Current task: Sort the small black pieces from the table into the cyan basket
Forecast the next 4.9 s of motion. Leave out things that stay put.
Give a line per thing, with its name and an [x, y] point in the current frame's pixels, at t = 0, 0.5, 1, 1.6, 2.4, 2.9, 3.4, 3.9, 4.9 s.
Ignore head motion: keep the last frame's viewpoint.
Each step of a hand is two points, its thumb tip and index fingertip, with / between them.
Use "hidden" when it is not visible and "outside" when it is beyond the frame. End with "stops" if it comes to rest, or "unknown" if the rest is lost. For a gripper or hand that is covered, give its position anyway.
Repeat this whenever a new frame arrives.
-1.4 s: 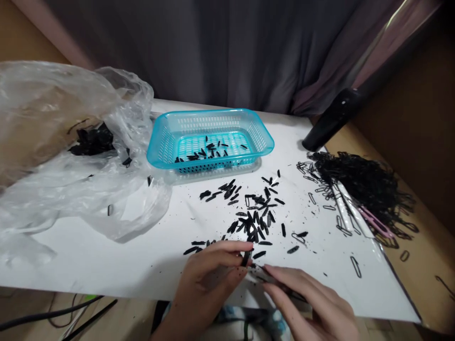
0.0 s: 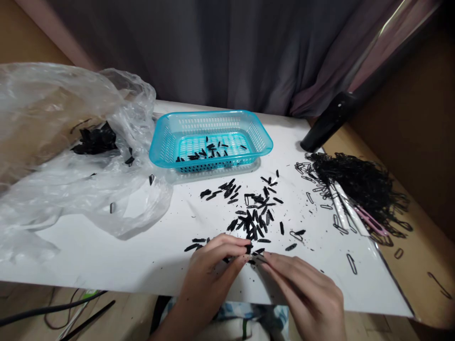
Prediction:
left hand: [243, 253]/[251, 260] [243, 253]/[251, 261] [243, 255]/[253, 262] [242, 257]/[251, 263] [238, 260]/[244, 268] [239, 259]/[246, 268] stops

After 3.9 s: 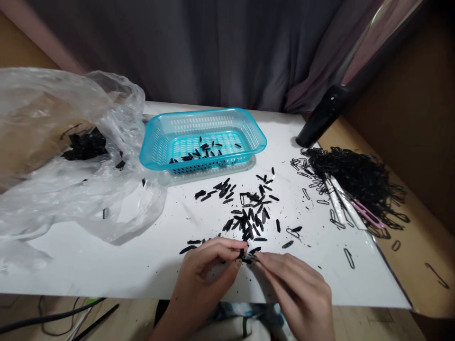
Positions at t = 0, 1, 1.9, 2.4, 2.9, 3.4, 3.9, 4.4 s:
small black oblong piece: [242, 254] [241, 253] [194, 219] stops
left hand: [233, 260]/[239, 268] [235, 261]/[240, 266] [178, 227]/[181, 216] [192, 250]/[192, 247] [212, 252]/[234, 242] [226, 254]/[232, 241] [232, 258]/[235, 249] [231, 258]/[235, 252]

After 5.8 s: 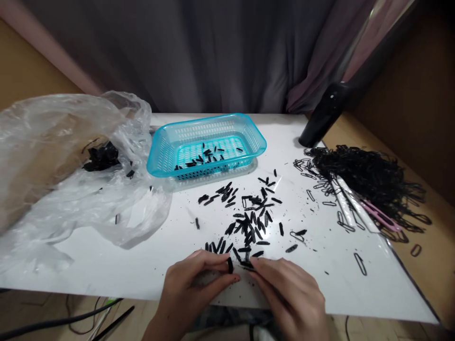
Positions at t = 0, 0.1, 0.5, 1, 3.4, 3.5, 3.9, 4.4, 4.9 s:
small black oblong piece: [230, 265] [230, 266] [232, 271] [230, 267] hidden hidden [228, 251] [233, 260] [236, 258]
slim metal-tipped trimming tool: [252, 268] [252, 269] [250, 278] [249, 278] [264, 283] [265, 282] [264, 280] [261, 280] [258, 276]
left hand: [235, 273]/[230, 262] [235, 274]/[230, 265] [236, 281]/[229, 269] [229, 274]/[225, 280] unknown
right hand: [262, 279]/[251, 266] [262, 279]/[252, 265] [266, 286]/[249, 274] [267, 287]/[249, 277] [262, 282]/[252, 272] [261, 281]/[251, 270] [261, 280]/[252, 271] [262, 279]/[250, 270] [257, 281]/[249, 271]

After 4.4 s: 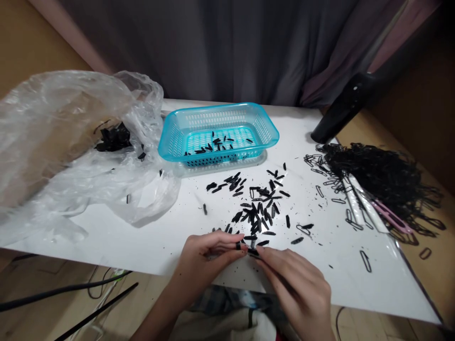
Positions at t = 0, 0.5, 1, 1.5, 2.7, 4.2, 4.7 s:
slim metal-tipped trimming tool: [267, 265] [264, 262] [274, 267] [271, 278] [261, 273] [265, 269] [268, 273]
left hand: [241, 253]/[246, 239] [243, 249]/[249, 240] [243, 253]/[241, 246] [243, 257]/[238, 254] [243, 255]/[238, 255] [241, 251]/[241, 242] [242, 252]/[243, 243]
right hand: [267, 265]/[257, 255] [262, 266]/[256, 256] [267, 265]/[260, 257] [260, 271]/[252, 265] [269, 274]/[251, 267] [263, 267]/[253, 264] [260, 269]/[251, 263]

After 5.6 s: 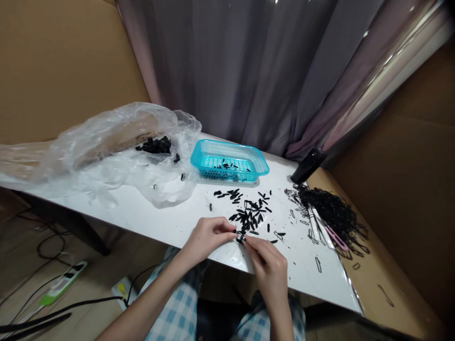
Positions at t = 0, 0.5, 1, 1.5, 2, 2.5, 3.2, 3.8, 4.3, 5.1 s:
slim metal-tipped trimming tool: [253, 250] [253, 249] [250, 248] [250, 246] [264, 250] [256, 251] [254, 251] [252, 249] [255, 252] [254, 252]
left hand: [236, 235]/[234, 234] [238, 236]/[234, 236] [238, 238]/[234, 238] [240, 241]/[237, 239] [240, 244]/[235, 239] [239, 238]/[235, 237] stops
right hand: [250, 246]/[243, 241] [250, 246]/[242, 239] [251, 247]/[242, 241] [254, 249]/[242, 243] [260, 245]/[251, 239] [252, 249]/[244, 244] [251, 249]/[242, 244] [252, 249]/[242, 244] [252, 250]/[244, 246] [248, 249]/[241, 245]

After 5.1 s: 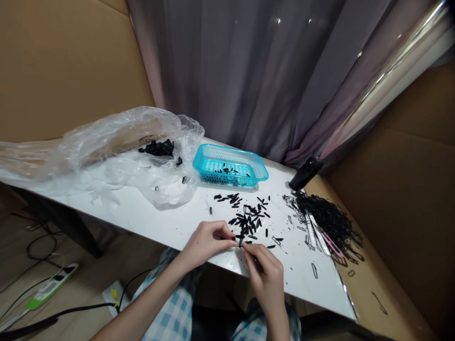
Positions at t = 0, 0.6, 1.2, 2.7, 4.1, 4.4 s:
slim metal-tipped trimming tool: [252, 256] [253, 256] [254, 256] [262, 256] [257, 255] [255, 256]
left hand: [236, 243]/[231, 242] [235, 241]/[231, 241] [237, 243]/[234, 241] [240, 251]/[237, 253] [238, 243]/[236, 243] [238, 244]/[235, 247]
right hand: [247, 253]/[240, 249] [247, 253]/[241, 249] [249, 253]/[242, 250] [256, 249]/[251, 246] [253, 253]/[247, 247] [251, 254]/[244, 248]

